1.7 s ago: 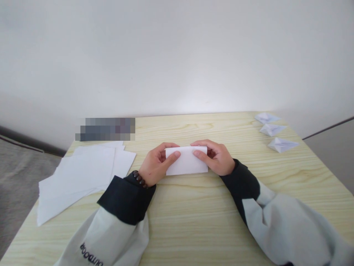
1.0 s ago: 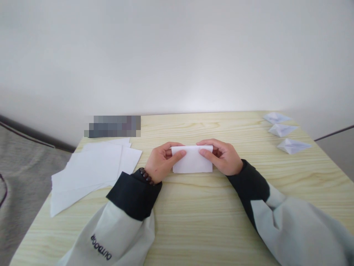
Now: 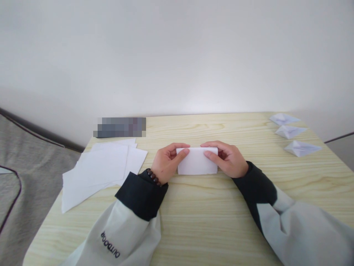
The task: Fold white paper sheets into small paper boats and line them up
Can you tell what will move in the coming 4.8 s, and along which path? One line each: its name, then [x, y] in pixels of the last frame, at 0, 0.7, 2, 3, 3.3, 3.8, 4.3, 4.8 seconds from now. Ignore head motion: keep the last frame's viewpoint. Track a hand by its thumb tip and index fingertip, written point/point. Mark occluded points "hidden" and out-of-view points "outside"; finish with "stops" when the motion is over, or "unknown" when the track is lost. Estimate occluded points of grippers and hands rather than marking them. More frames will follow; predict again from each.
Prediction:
folded white paper sheet: [197, 161] [197, 162] [197, 162] [197, 162] [200, 163] [202, 163] [201, 166] [202, 171]
left hand: [192, 150]/[190, 148] [191, 150]/[190, 149] [191, 149]/[190, 149] [191, 150]/[188, 150] [192, 152]/[190, 152] [195, 153]/[194, 154] [197, 156]/[196, 156] [196, 158]/[197, 158]
right hand: [206, 154]/[201, 150] [206, 154]/[201, 150] [207, 154]/[201, 150] [207, 154]/[201, 150] [208, 154]/[202, 150] [204, 153]/[201, 151] [200, 156]/[198, 155] [201, 157]/[201, 159]

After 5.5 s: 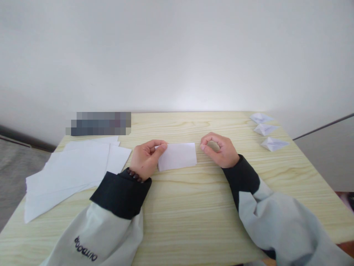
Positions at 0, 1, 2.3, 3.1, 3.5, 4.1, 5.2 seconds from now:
folded white paper sheet: [178, 156] [198, 154] [185, 161] [182, 162] [181, 158] [182, 165] [180, 161]
left hand: [171, 146]/[168, 147] [173, 150]/[172, 153] [181, 158]/[182, 163] [182, 155]/[181, 157] [181, 151]/[180, 153] [181, 151]/[179, 153] [179, 149]/[175, 148]
right hand: [202, 146]/[203, 149] [200, 145]/[198, 148] [193, 149]/[189, 148] [189, 151]/[189, 151] [189, 149]/[193, 152] [188, 153]/[187, 154] [188, 152]/[188, 153]

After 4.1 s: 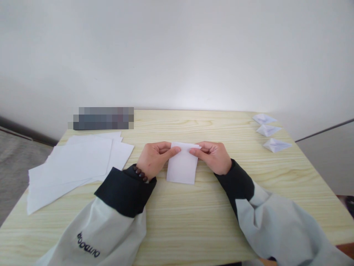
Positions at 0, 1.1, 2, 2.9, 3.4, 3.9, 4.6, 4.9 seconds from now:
folded white paper sheet: [183, 163] [182, 159] [181, 160] [183, 174] [180, 172] [180, 185] [182, 188] [183, 189]
left hand: [183, 149]/[180, 151] [181, 147]/[176, 146] [174, 139]/[175, 142] [180, 148]/[180, 154] [181, 150]/[182, 156] [187, 162]/[186, 171] [185, 163]/[186, 171] [184, 164]/[184, 172]
right hand: [190, 151]/[189, 152] [190, 150]/[190, 151] [189, 150]/[189, 153] [189, 153]/[189, 157] [190, 154]/[191, 156] [188, 160]/[188, 163] [189, 162]/[192, 166] [191, 161]/[193, 165]

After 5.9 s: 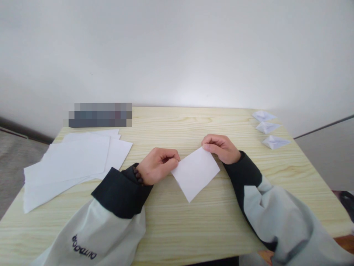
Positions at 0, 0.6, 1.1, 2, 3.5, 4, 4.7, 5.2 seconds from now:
folded white paper sheet: [195, 173] [195, 165] [197, 159] [187, 158] stops
left hand: [179, 162]/[174, 170] [186, 156]/[186, 163] [181, 150]/[176, 163] [178, 153]/[186, 146] [183, 156]/[186, 145] stops
right hand: [203, 147]/[206, 151] [204, 144]/[205, 149] [206, 139]/[208, 145] [194, 150]/[194, 149] [200, 155]/[191, 152] [201, 155]/[190, 154] [204, 156]/[191, 154] [204, 156]/[191, 155]

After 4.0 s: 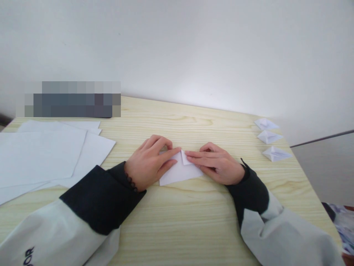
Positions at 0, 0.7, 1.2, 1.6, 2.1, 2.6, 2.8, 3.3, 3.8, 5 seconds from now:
folded white paper sheet: [181, 168] [181, 168] [181, 168] [182, 167] [181, 168] [181, 167] [181, 167] [180, 166] [177, 177] [182, 183]
left hand: [176, 160]/[181, 151] [176, 160]/[183, 153] [176, 161]/[183, 153] [177, 159]/[184, 153] [176, 159]/[183, 153] [175, 160]/[182, 153] [177, 162]/[181, 153] [178, 152]/[179, 149] [181, 159]/[176, 165] [177, 164]/[174, 172]
right hand: [199, 164]/[186, 161] [201, 165]/[187, 162] [202, 165]/[187, 163] [197, 163]/[187, 158] [201, 162]/[196, 166] [203, 164]/[210, 173] [198, 158]/[199, 162] [189, 156]/[189, 153] [190, 164]/[194, 170] [196, 166]/[200, 174]

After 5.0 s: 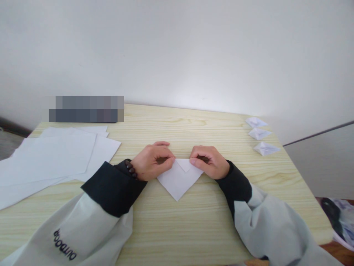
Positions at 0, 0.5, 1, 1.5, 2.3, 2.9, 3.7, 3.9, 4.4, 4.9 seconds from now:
right hand: [191, 160]/[194, 167] [188, 162]/[198, 169] [189, 162]/[194, 168] [193, 161]/[196, 167] [191, 161]/[197, 168] [190, 163]/[195, 168] [187, 167]/[188, 170] [189, 166]/[192, 171] [194, 161]/[198, 169] [190, 165]/[194, 171]

